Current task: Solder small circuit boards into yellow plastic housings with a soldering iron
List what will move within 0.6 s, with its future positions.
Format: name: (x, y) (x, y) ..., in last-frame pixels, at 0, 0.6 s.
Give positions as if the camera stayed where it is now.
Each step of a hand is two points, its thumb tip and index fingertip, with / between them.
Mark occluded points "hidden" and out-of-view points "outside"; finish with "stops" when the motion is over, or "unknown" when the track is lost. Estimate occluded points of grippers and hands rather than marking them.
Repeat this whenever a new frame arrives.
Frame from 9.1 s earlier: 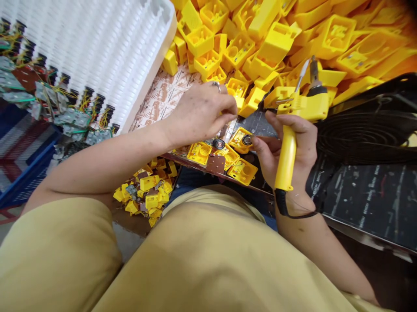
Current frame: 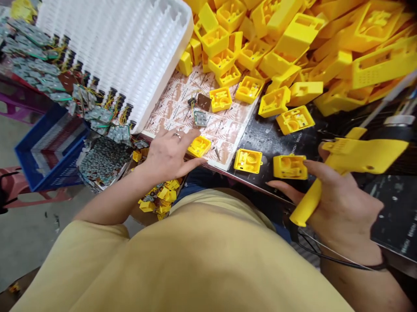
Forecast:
yellow soldering gun: (352, 158) (332, 153)
yellow plastic housing: (199, 146) (216, 143)
left hand: (204, 156)/(200, 132) (207, 150)/(226, 143)
right hand: (277, 184)/(306, 159) (272, 182)/(291, 159)

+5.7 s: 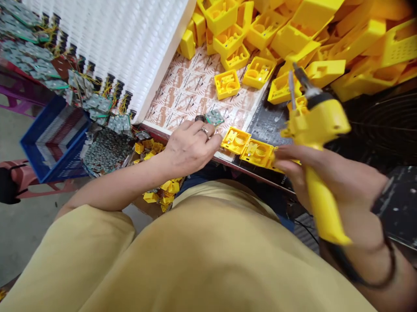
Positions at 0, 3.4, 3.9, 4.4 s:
yellow soldering gun: (315, 128) hidden hidden (375, 123)
wired green and brown circuit board assembly: (212, 120) (212, 132) (215, 131) (236, 131)
yellow plastic housing: (280, 160) (289, 158) stops
left hand: (218, 147)/(215, 139) (225, 112)/(207, 107) (230, 113)/(223, 115) (260, 134)/(257, 129)

